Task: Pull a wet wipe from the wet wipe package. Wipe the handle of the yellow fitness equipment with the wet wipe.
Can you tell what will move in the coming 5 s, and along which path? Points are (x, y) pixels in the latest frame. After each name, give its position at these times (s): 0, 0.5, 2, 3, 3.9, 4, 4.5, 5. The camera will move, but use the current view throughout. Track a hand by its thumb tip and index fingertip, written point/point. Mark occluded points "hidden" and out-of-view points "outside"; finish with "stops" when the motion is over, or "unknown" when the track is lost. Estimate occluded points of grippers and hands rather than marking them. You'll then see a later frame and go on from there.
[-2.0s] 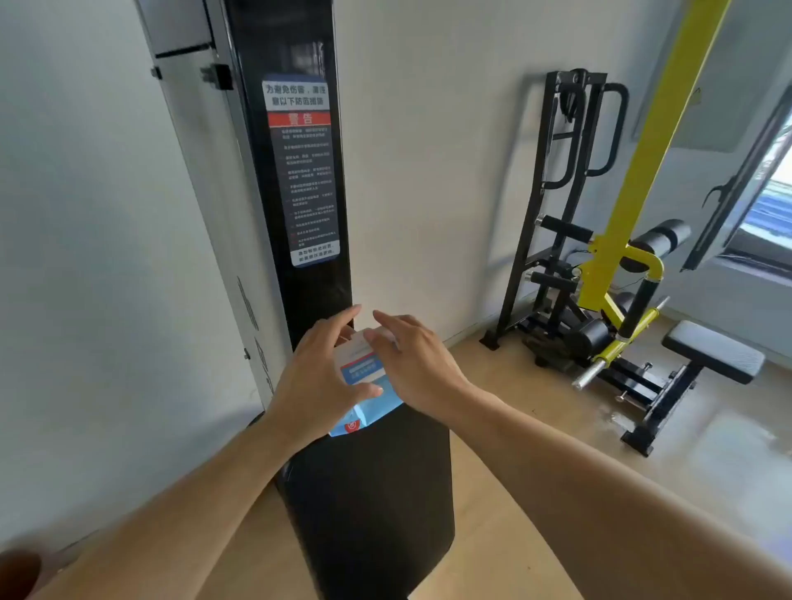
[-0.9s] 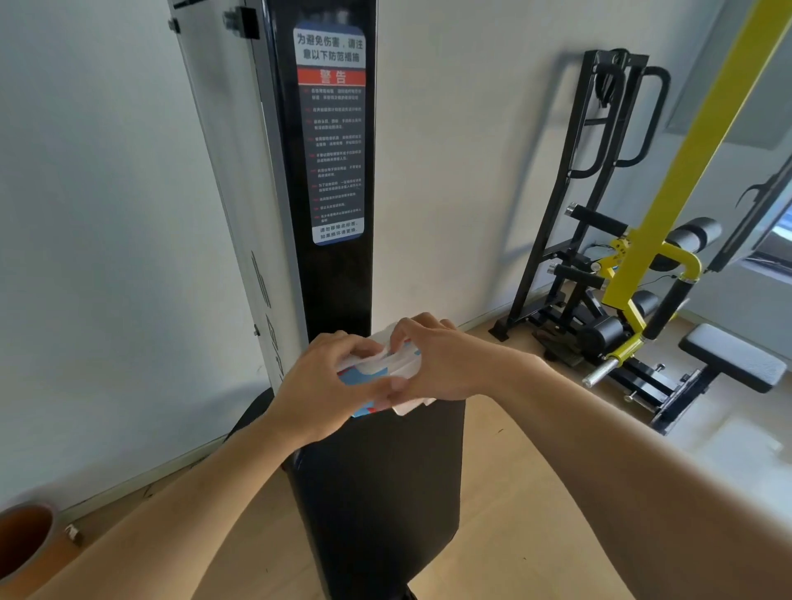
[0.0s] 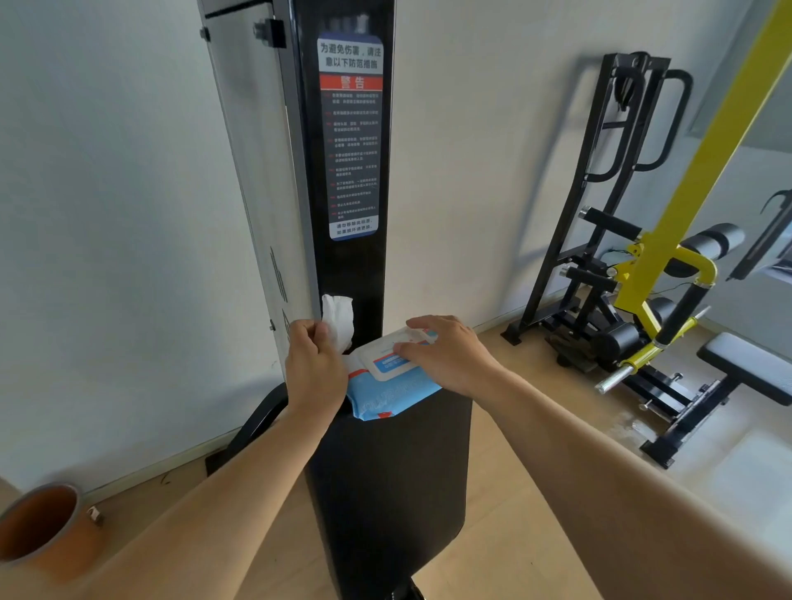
white wet wipe: (337, 322) (353, 295) outside (718, 320) (696, 292) (692, 293) (681, 306) (681, 309)
left hand: (320, 326)/(322, 333) (340, 296)/(339, 303) outside (729, 317)/(714, 315) (709, 266)/(712, 254) stops
right hand: (399, 342)/(404, 320) (400, 302)/(428, 291) outside (722, 311)/(714, 315) (688, 287)/(689, 284) (684, 288)/(687, 281) (670, 300)/(675, 303) (669, 303)/(669, 301)

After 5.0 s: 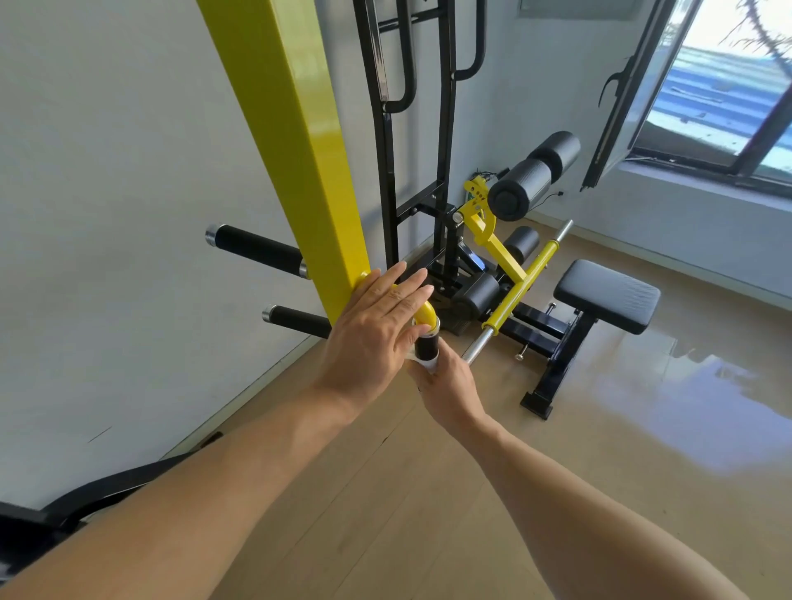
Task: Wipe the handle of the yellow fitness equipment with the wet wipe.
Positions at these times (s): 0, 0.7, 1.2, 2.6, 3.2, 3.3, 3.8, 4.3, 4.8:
white wet wipe: (427, 364) (434, 367) (428, 358) (427, 345) (432, 327) (430, 337) (425, 356) (427, 366) (427, 371)
left hand: (426, 320)/(425, 279) (437, 346)/(425, 275) (452, 376)/(426, 274) (456, 373)/(428, 265) (458, 371)/(428, 261) (457, 371)/(427, 261) (457, 375)/(429, 262) (460, 377)/(430, 263) (454, 395)/(428, 266)
right hand: (407, 361)/(413, 350) (413, 356)/(421, 361) (419, 352)/(427, 327) (415, 340)/(429, 346) (411, 318)/(427, 320) (412, 333)/(426, 334) (410, 358)/(422, 352) (418, 374)/(424, 362) (417, 376)/(423, 366)

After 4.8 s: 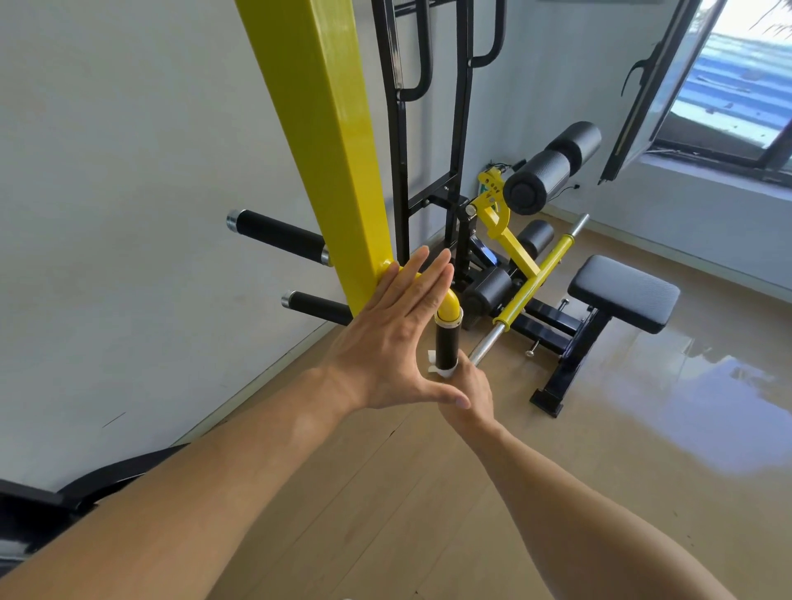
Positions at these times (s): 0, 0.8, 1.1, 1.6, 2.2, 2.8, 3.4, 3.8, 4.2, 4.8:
white wet wipe: (441, 369) (440, 355) (447, 404) (353, 330) (219, 273) (271, 249) (256, 230) (264, 228) (273, 225) (265, 232)
left hand: (472, 398)/(447, 262) (449, 402)/(445, 259) (471, 383)/(444, 261) (335, 304)/(328, 287) (182, 257)/(187, 239) (234, 226)/(234, 204) (232, 230)/(238, 216) (241, 222)/(248, 212) (224, 210)/(235, 207) (231, 217)/(239, 210)
right hand: (430, 374)/(437, 364) (425, 359)/(436, 347) (441, 407)/(442, 408) (342, 326)/(335, 332) (235, 288)/(215, 255) (281, 267)/(298, 224) (242, 242)/(268, 241) (293, 252)/(299, 227) (267, 246)/(260, 195) (275, 250)/(290, 228)

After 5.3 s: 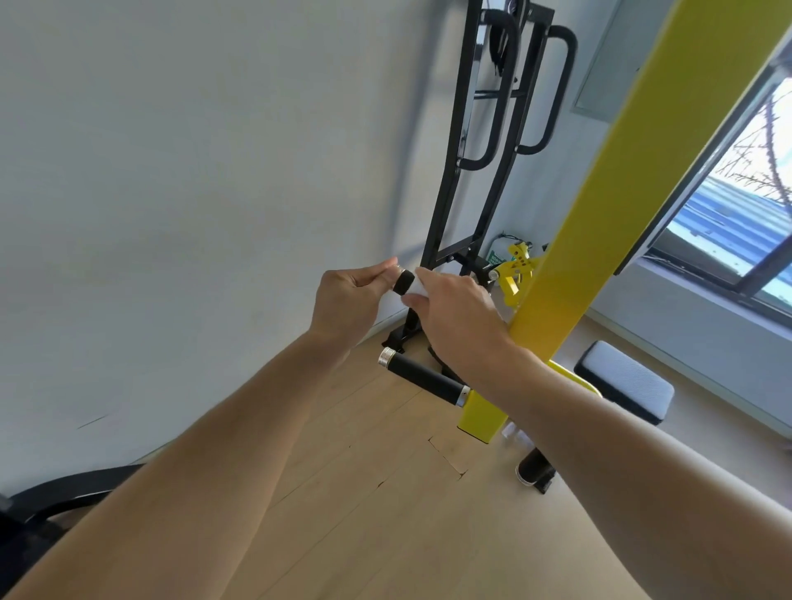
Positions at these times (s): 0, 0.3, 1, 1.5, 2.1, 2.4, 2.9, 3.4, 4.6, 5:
white wet wipe: (417, 287) (423, 294) (436, 309) (445, 320) (417, 339) (402, 350) (374, 370) hidden hidden (388, 372)
left hand: (393, 268)/(395, 261) (392, 269)/(394, 261) (392, 269)/(392, 263) (384, 269)/(385, 264) (381, 271)/(383, 266) (392, 274)/(392, 268) (376, 273)/(376, 271) (374, 381)/(381, 367) (377, 355)/(379, 349) (377, 356)/(378, 349)
right hand: (404, 291)/(417, 281) (446, 314)/(445, 292) (433, 312)/(447, 297) (463, 338)/(471, 312) (445, 331)/(459, 305) (436, 323)/(454, 303) (385, 361)/(370, 354) (411, 346)/(404, 339) (425, 401)/(434, 379) (390, 380)/(400, 370)

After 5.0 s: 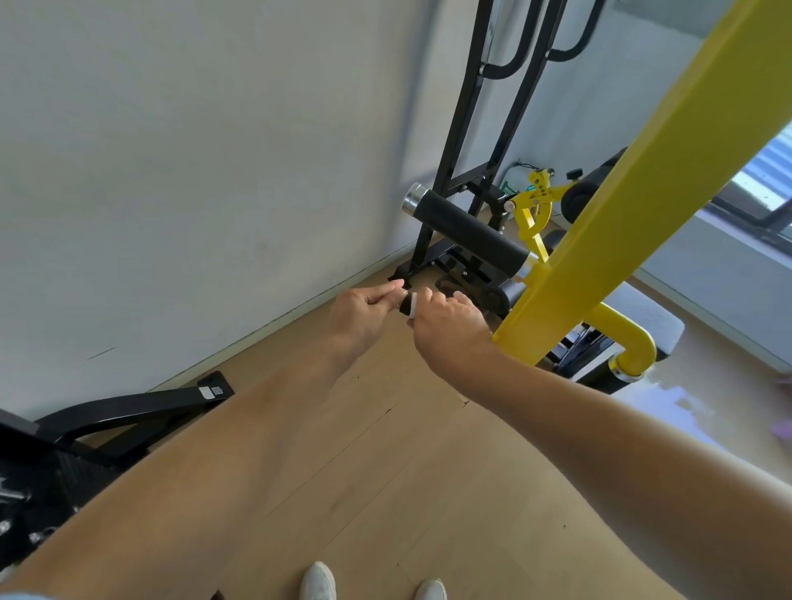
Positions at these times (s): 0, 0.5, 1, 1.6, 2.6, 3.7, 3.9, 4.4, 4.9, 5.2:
white wet wipe: (412, 306) (402, 301) hidden hidden (406, 305) hidden hidden hidden (401, 305) (408, 281)
right hand: (416, 313)/(425, 303) (399, 303)/(412, 301) (437, 322)/(449, 317) (478, 350)/(469, 314) (413, 316)/(424, 297) (436, 319)/(444, 307) (402, 301)/(409, 292) (416, 320)/(437, 308) (392, 311)/(404, 300) (465, 346)/(468, 316)

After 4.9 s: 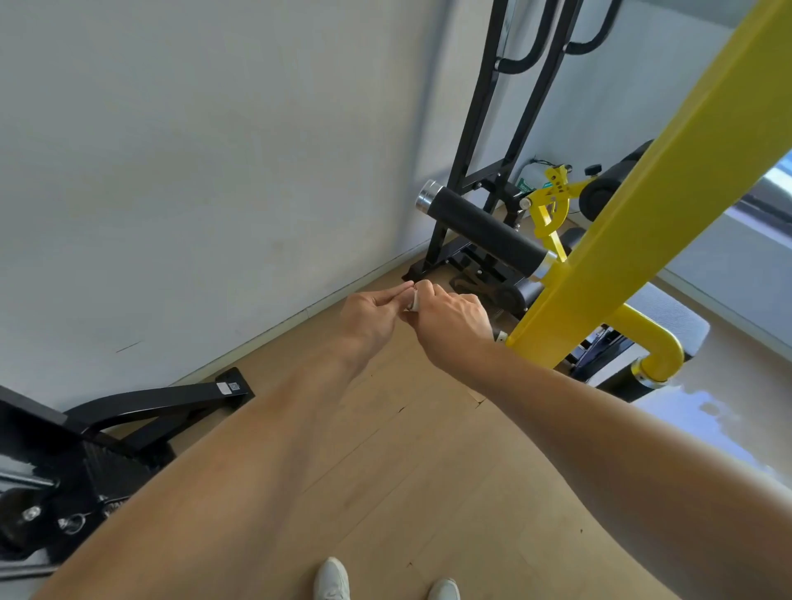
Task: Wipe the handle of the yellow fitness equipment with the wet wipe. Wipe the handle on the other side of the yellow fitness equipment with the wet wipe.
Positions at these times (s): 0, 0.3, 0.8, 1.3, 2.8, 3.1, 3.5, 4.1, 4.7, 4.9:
white wet wipe: (413, 301) (421, 276) (445, 198) (479, 220) hidden (507, 219) (489, 360) outside outside hidden
left hand: (414, 287)/(416, 282) (415, 282)/(415, 280) (396, 233)/(397, 233) (441, 169)/(439, 179) (421, 174)/(420, 171) (433, 168)/(430, 170) (448, 248)/(420, 212) outside outside unknown
right hand: (405, 307)/(417, 296) (479, 343)/(482, 312) (488, 212)/(464, 180) (456, 254)/(497, 183) (437, 211)/(460, 199) (513, 257)/(529, 193) (499, 340)/(483, 349) outside outside unknown

